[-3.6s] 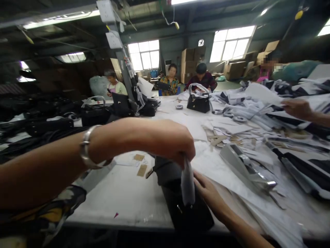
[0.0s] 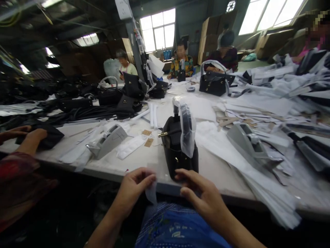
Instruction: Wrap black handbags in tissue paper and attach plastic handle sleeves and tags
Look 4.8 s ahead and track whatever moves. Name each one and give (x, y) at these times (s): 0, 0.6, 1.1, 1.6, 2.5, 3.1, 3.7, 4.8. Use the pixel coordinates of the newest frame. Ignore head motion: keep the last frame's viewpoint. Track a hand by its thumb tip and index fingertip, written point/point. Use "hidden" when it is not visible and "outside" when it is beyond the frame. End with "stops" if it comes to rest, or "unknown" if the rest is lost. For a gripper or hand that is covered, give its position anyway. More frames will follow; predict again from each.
black handbag with wrapped handle: (179, 148) (179, 153) (178, 152) (177, 151) (176, 149) (175, 149) (172, 154) hidden
small clear plastic sleeve: (151, 186) (176, 201) (172, 209) (171, 209) (178, 178) (175, 180) (171, 178) hidden
left hand: (155, 177)/(154, 178) (178, 200)/(176, 197) (172, 209)/(169, 205) (172, 211)/(169, 207) (176, 167)/(174, 165) (175, 178)/(174, 172) (171, 195)/(174, 186) unknown
right hand: (183, 188)/(178, 175) (190, 182)/(189, 177) (181, 184)/(182, 185) (179, 184)/(180, 185) (182, 171)/(182, 170) (176, 168)/(178, 174) (171, 170)/(172, 177) (268, 145)/(263, 154)

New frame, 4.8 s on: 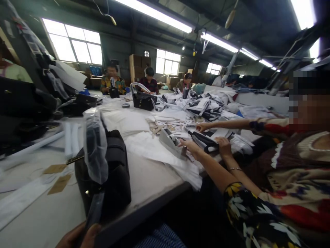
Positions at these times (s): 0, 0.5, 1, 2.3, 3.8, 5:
black handbag with wrapped handle: hidden hidden hidden (102, 183) (95, 185) (104, 186)
small clear plastic sleeve: hidden hidden hidden (108, 216) (99, 219) hidden
right hand: (180, 139)/(180, 146) (189, 146)/(187, 150) (163, 180)/(161, 183) (103, 219)/(95, 222) (95, 221)/(90, 227) (66, 106)/(70, 99)

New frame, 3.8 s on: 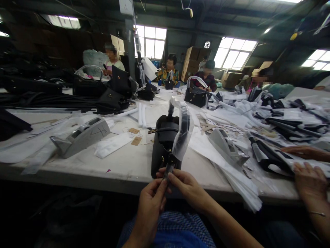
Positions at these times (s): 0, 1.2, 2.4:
black handbag with wrapped handle: (167, 150) (177, 153) (188, 153)
left hand: (167, 179)/(169, 190) (164, 174)/(156, 160) (121, 135)/(117, 137)
right hand: (170, 173)/(161, 175) (172, 89)/(170, 84) (172, 174)/(166, 176)

